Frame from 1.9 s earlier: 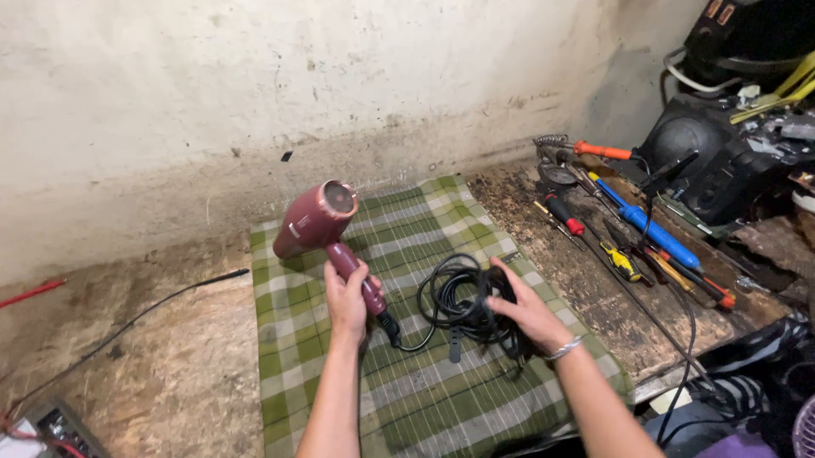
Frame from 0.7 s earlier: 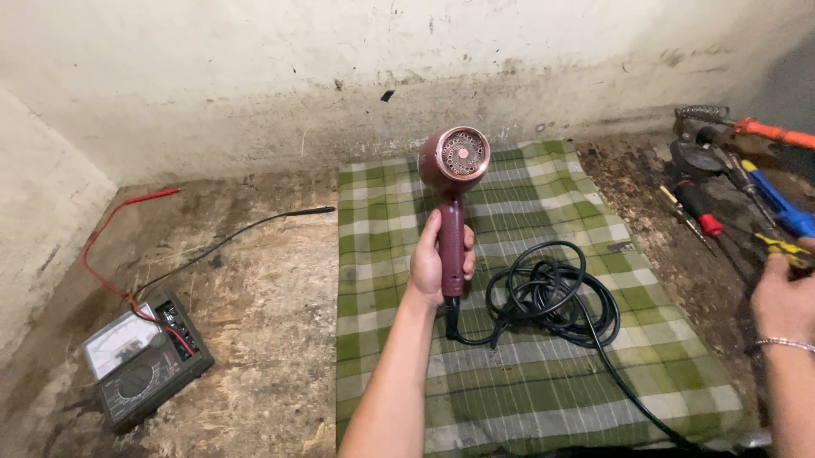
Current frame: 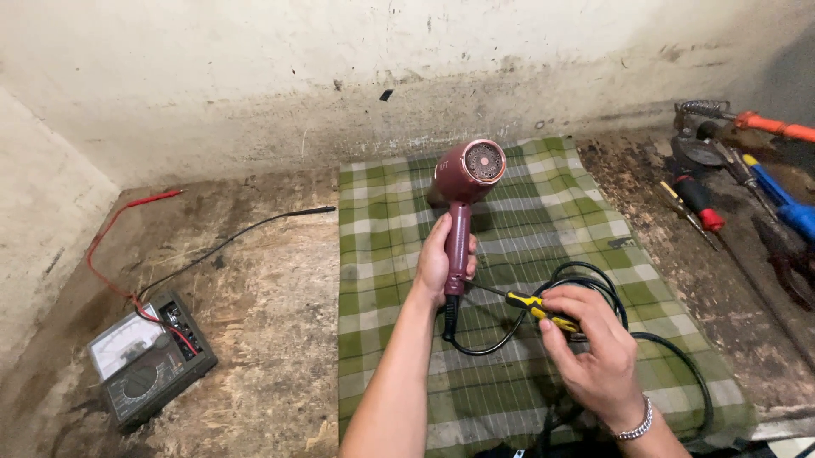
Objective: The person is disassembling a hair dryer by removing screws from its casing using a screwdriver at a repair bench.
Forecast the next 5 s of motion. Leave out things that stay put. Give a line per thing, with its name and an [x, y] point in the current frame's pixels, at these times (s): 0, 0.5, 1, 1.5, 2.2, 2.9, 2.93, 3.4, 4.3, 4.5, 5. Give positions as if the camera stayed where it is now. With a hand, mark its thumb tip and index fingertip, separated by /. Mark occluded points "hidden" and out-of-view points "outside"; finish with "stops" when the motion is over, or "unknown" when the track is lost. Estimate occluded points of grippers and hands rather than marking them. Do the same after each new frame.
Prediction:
maroon hair dryer: [462, 187] [478, 191] [485, 198] [473, 191] [469, 185] [476, 188] [475, 188] [458, 183] [446, 181] [440, 181] [438, 177]
yellow and black screwdriver: [532, 305] [522, 295] [529, 294] [512, 288] [506, 305] [506, 309] [508, 311] [513, 299] [495, 302] [488, 294] [481, 291]
left hand: [450, 216]/[462, 222] [463, 222]/[476, 221] [466, 225]/[482, 238] [455, 218]/[481, 239] [450, 216]/[479, 234] [456, 219]/[484, 240] [454, 219]/[483, 238] [443, 216]/[474, 232] [432, 213]/[465, 228] [425, 213]/[461, 226] [424, 209]/[459, 223]
right hand: [547, 321]/[547, 306] [530, 306]/[535, 284] [538, 293]/[533, 308] [519, 288]/[515, 295] [545, 322]/[527, 308] [535, 330]/[509, 307] [528, 330]/[515, 304] [509, 321]/[514, 267] [503, 317]/[498, 292] [497, 295]/[514, 283] [468, 319]/[508, 291]

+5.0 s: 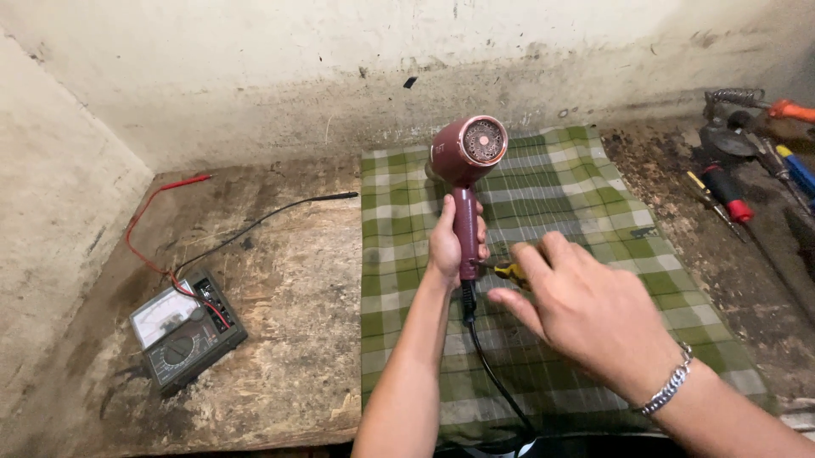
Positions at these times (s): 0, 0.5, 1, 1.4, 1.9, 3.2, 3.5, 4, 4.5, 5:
maroon hair dryer: [462, 164] [469, 165] [467, 165] [461, 163] [459, 164] [461, 164] [460, 164] [465, 163] [476, 167] [479, 183]
yellow and black screwdriver: [509, 271] [496, 270] [489, 264] [478, 261] [485, 260] [498, 257] [510, 254] [547, 214] [514, 200] [517, 192]
left hand: [448, 195]/[482, 210] [453, 197]/[487, 214] [451, 198]/[486, 213] [446, 196]/[481, 209] [445, 197]/[480, 211] [447, 196]/[481, 212] [445, 196]/[479, 210] [452, 196]/[481, 222] [465, 202]/[475, 211] [467, 200]/[490, 219]
right hand: [493, 300]/[533, 274] [515, 297]/[500, 275] [494, 275]/[512, 261] [511, 286]/[492, 267] [498, 279]/[494, 254] [514, 277]/[502, 244] [533, 271]/[522, 251] [559, 228]/[567, 212] [542, 225]/[526, 200] [513, 173]/[569, 195]

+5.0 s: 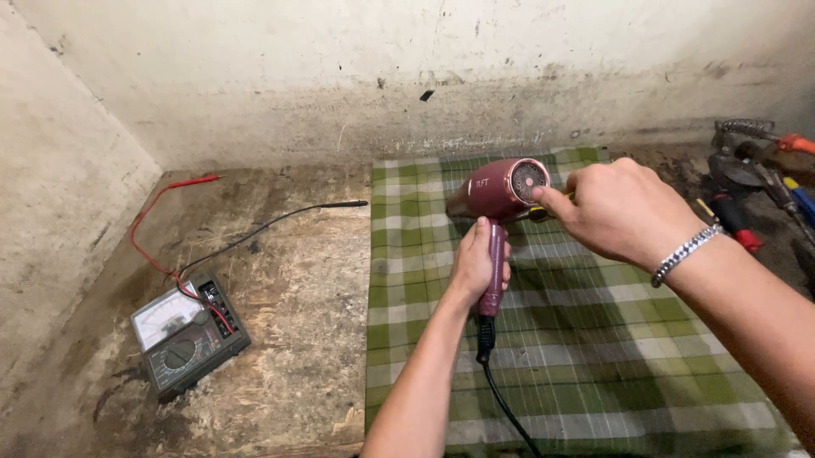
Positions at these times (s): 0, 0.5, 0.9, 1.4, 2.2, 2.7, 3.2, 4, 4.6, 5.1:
maroon hair dryer: [494, 200] [492, 200] [490, 203] [492, 201] [491, 200] [492, 201] [476, 193] [487, 196] [497, 202] [488, 198]
yellow and black screwdriver: [536, 212] [536, 229] hidden hidden [554, 217] [563, 237] [572, 254] [538, 220] [535, 212] [532, 206]
left hand: [482, 216]/[503, 236] [479, 218]/[501, 239] [481, 221]/[500, 253] [484, 219]/[502, 250] [482, 217]/[504, 247] [485, 217]/[505, 253] [461, 213]/[483, 232] [474, 217]/[494, 233] [489, 222]/[504, 242] [477, 219]/[498, 243]
right hand: [534, 194]/[589, 218] [535, 233]/[575, 261] [564, 236]/[562, 230] [564, 242]/[564, 241] [540, 221]/[544, 210] [556, 239]/[535, 223] [590, 270]/[588, 234] [540, 233]/[547, 211] [523, 200]/[565, 202] [514, 219]/[535, 190]

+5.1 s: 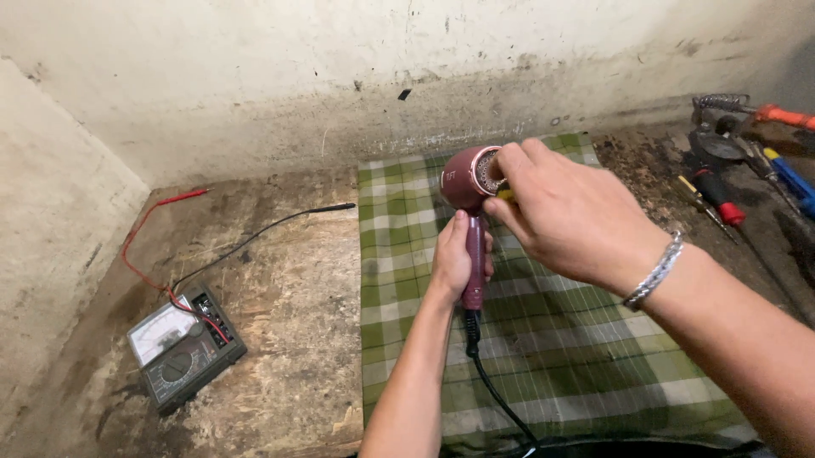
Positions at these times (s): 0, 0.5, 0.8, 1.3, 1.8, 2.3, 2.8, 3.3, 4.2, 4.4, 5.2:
maroon hair dryer: [469, 190] [465, 188] [462, 187] [455, 184] stops
yellow and black screwdriver: [504, 193] [500, 194] [497, 194] [492, 188] [484, 198] [485, 200] [487, 191] [494, 189] [494, 183] [493, 187] [499, 182]
left hand: [459, 211]/[482, 233] [458, 210]/[479, 232] [450, 209]/[473, 226] [443, 207]/[471, 221] [447, 207]/[476, 226] [447, 206]/[473, 219] [439, 206]/[466, 218] stops
right hand: [488, 207]/[507, 177] [490, 204]/[494, 180] [490, 205]/[509, 177] [466, 196]/[512, 184] [477, 217]/[481, 175] [488, 222]/[488, 182] [490, 204]/[497, 172] [478, 188]/[512, 178] [478, 189]/[502, 173] [472, 190]/[509, 174] [483, 196]/[504, 149]

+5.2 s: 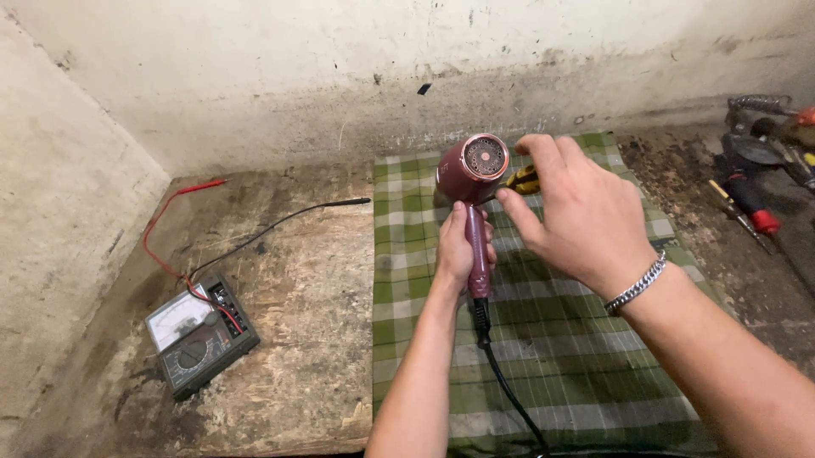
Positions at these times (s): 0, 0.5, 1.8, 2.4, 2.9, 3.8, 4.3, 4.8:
maroon hair dryer: [469, 181] [463, 182] [456, 210] [456, 210] [468, 180] [468, 180] [468, 191] [463, 192]
yellow and black screwdriver: [520, 181] [533, 209] [577, 253] [576, 257] [572, 256] [560, 265] [536, 265] [576, 259]
left hand: [455, 203]/[484, 216] [452, 204]/[480, 215] [421, 238]/[421, 230] [487, 254]/[453, 262] [475, 216]/[481, 223] [475, 216]/[478, 224] [482, 221]/[478, 228] [480, 224]/[475, 230]
right hand: [503, 195]/[526, 147] [538, 222]/[540, 189] [601, 253]/[613, 245] [590, 250]/[605, 240] [590, 252]/[610, 238] [583, 262]/[584, 252] [564, 267]/[551, 250] [525, 269]/[517, 268]

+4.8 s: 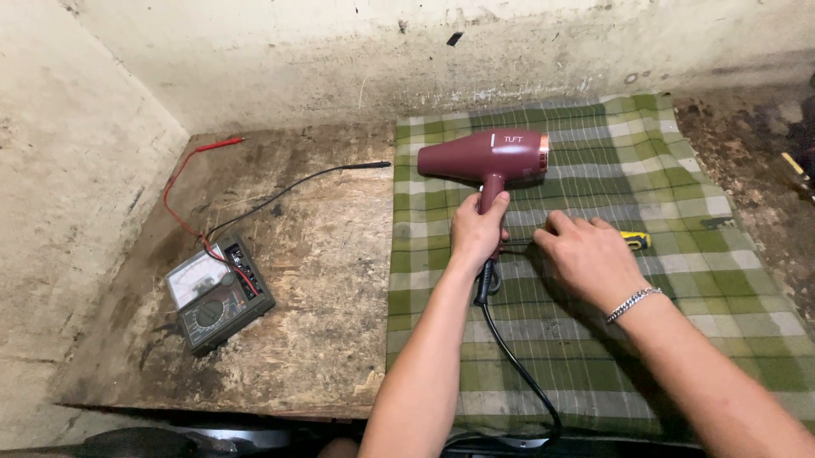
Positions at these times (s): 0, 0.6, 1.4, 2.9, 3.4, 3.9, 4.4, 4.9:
maroon hair dryer: [490, 159] [490, 164] [497, 147] [489, 169] [476, 176] [475, 170] [485, 145] [512, 160]
yellow and black screwdriver: [611, 240] [615, 239] [568, 228] [602, 261] stops
left hand: [507, 196]/[500, 202] [504, 196]/[498, 202] [518, 211]/[491, 188] [536, 213]/[519, 210] [532, 217]/[512, 210] [523, 223]/[516, 213] [522, 233]/[516, 189] [529, 254]/[522, 204]
right hand: [552, 247]/[543, 246] [552, 242]/[549, 242] [567, 234]/[568, 227] [533, 233]/[538, 248] [534, 240]/[539, 247] outside outside [581, 128]/[579, 128]

